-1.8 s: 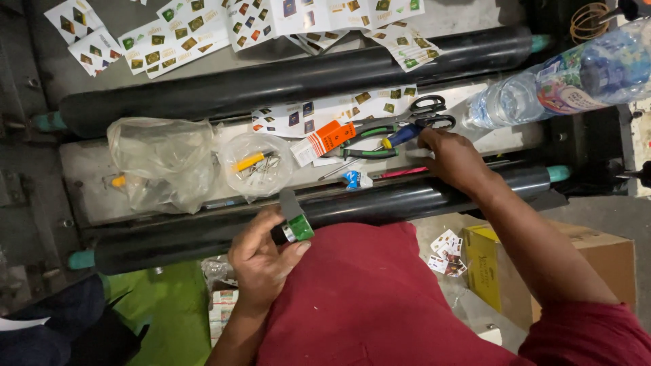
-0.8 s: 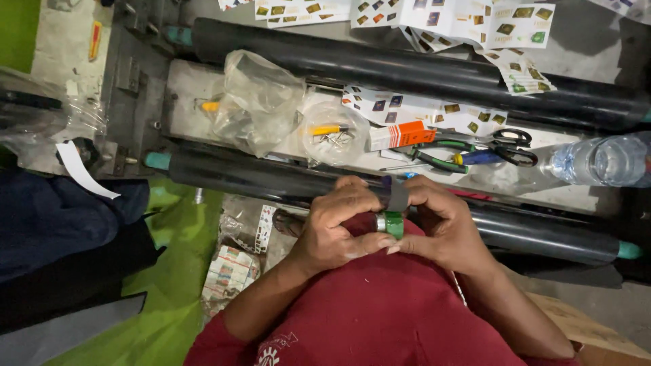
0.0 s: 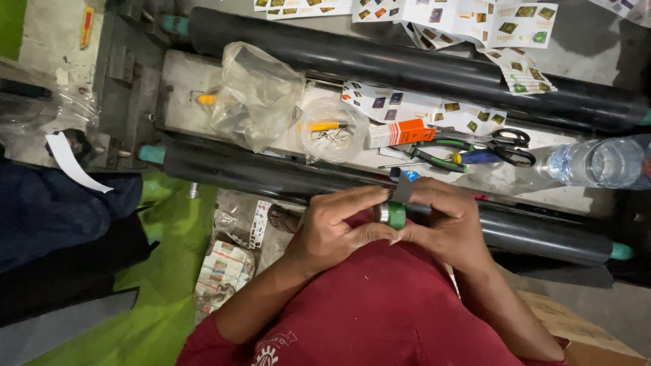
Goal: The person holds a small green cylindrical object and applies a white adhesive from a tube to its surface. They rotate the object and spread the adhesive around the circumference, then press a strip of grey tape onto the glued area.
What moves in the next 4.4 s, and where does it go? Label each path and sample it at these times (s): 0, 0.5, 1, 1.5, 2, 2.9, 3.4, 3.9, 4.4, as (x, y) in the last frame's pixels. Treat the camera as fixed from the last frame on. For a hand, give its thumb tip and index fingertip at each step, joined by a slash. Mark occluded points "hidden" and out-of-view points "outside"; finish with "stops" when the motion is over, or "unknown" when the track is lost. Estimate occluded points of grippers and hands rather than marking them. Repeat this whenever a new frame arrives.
green cylindrical roller with grey tape strip: (392, 215) (392, 217) (386, 235) (383, 235) (381, 234) (367, 236) (367, 240) (368, 238) (368, 229)
left hand: (391, 237)/(385, 192) (388, 238)/(388, 200) (385, 252)/(386, 215) (385, 251)/(379, 222) (385, 252)/(375, 218) (376, 255)/(360, 216) (375, 258)/(363, 224) (378, 262)/(360, 221) (376, 249)/(355, 210)
right hand: (391, 239)/(397, 199) (405, 243)/(407, 200) (413, 222)/(413, 218) (406, 235)/(409, 231) (410, 247)/(410, 242) (389, 249)/(395, 250) (382, 248)/(383, 249) (393, 245)/(402, 240) (393, 230)/(399, 233)

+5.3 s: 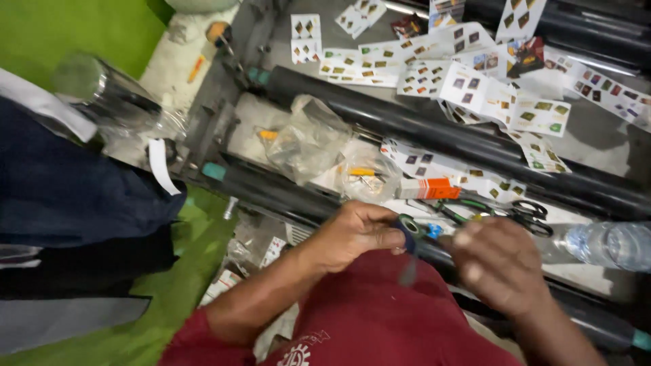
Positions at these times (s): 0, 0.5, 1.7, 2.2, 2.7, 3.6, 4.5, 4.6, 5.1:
green cylindrical roller with grey tape strip: (408, 231) (395, 216) (391, 197) (394, 198) (416, 202) (424, 200) (418, 199) (417, 197) (406, 205)
small white glue bottle: (523, 245) (523, 245) (523, 245) (523, 245) (523, 245) (523, 245) (523, 245) (523, 245) (510, 244)
left hand: (401, 240)/(408, 236) (403, 236)/(394, 200) (382, 197)/(397, 200) (398, 213)/(397, 184) (388, 200)/(413, 196) (413, 205)/(416, 200) (408, 219)/(412, 182) (402, 211)/(410, 178) (384, 205)/(405, 182)
right hand: (457, 264)/(468, 255) (410, 246)/(417, 225) (448, 211)/(435, 178) (411, 220)/(421, 186) (416, 227)/(441, 187) (428, 221)/(425, 210) (427, 227)/(440, 201) (423, 230)/(436, 209) (525, 262)/(534, 243)

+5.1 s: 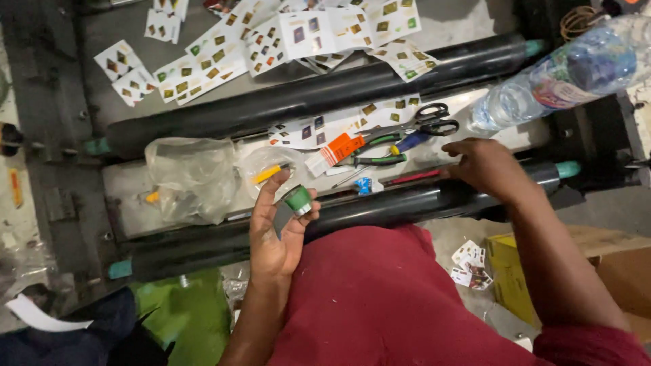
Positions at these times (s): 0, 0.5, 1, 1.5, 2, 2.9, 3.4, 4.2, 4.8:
green cylindrical roller with grey tape strip: (298, 200) (312, 191) (321, 198) (317, 199) (322, 195) (313, 219) stops
small white glue bottle: (425, 160) (417, 160) (380, 192) (356, 199) (356, 204) (352, 229) (350, 228) (347, 230) (356, 227)
left hand: (274, 218)/(287, 177) (296, 198)/(308, 178) (288, 201)/(312, 184) (297, 215)/(310, 183) (313, 206)/(316, 179) (306, 239)/(300, 205) (304, 239)/(300, 203) (300, 240)/(300, 202) (309, 233)/(298, 201)
right hand: (447, 167)/(446, 144) (428, 164)/(429, 148) (391, 202)/(383, 172) (381, 208)/(364, 181) (378, 214)/(365, 187) (385, 236)/(363, 210) (387, 240)/(364, 214) (383, 246)/(360, 218) (392, 245)/(368, 216)

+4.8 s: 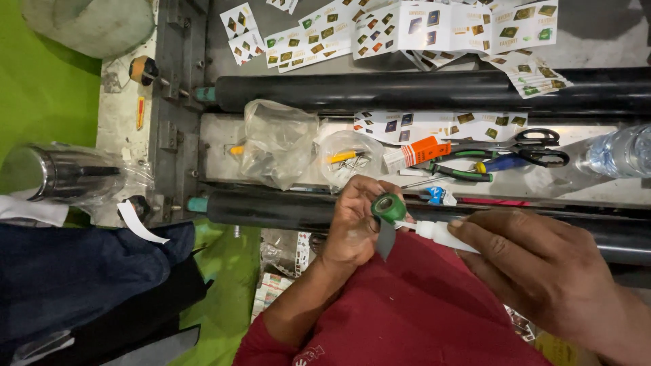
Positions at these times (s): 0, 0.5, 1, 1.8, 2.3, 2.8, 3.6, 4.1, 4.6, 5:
green cylindrical roller with grey tape strip: (389, 209) (389, 209) (391, 207) (391, 202) (390, 201) (388, 200) (389, 200) (389, 199) (387, 196) (385, 194)
small white glue bottle: (445, 235) (441, 228) (443, 228) (439, 222) (435, 225) (445, 219) (439, 213) (441, 213) (435, 223) (470, 206)
left hand: (384, 226)/(380, 192) (373, 221)/(379, 190) (372, 215)/(381, 190) (381, 210)/(384, 186) (380, 209)/(382, 185) (371, 208)/(381, 184) (370, 206)/(381, 184) (374, 204)/(382, 183) (371, 201)/(382, 182) (364, 200)/(378, 178)
right hand: (472, 265)/(458, 227) (463, 256)/(454, 219) (465, 257)/(455, 222) (457, 250)/(450, 217) (454, 251)/(447, 218) (459, 246)/(456, 212) (451, 241)/(449, 209) (452, 237)/(451, 205) (452, 247)/(449, 215) (483, 222)/(490, 194)

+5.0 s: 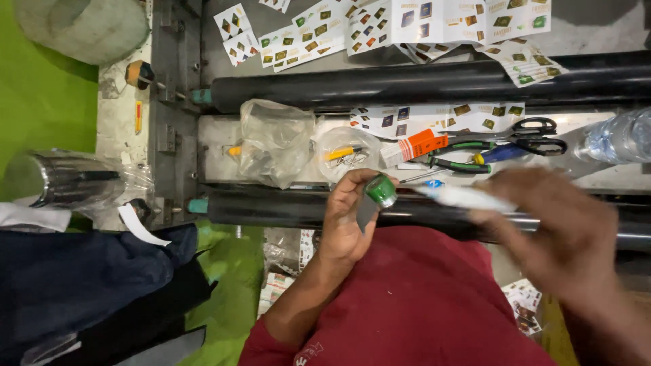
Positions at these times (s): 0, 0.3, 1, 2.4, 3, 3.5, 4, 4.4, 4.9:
green cylindrical roller with grey tape strip: (381, 190) (375, 191) (395, 193) (399, 198) (402, 201) (402, 207) (401, 209) (399, 213) (396, 196)
small white glue bottle: (465, 198) (558, 159) (516, 174) (538, 172) stops
left hand: (361, 196)/(374, 174) (347, 202)/(369, 169) (382, 206)/(387, 176) (410, 218)/(399, 177) (409, 223)/(397, 184) (406, 223)/(398, 186) (409, 229)/(399, 190) (409, 233)/(401, 191) (393, 209)/(370, 145)
right hand: (478, 214)/(484, 186) (552, 172)/(560, 150) (513, 185)/(510, 167) (432, 207)/(441, 200) (434, 195)/(438, 190) (429, 196)/(432, 190) (422, 198)/(429, 192) (416, 203)/(423, 197) (416, 191)/(413, 177)

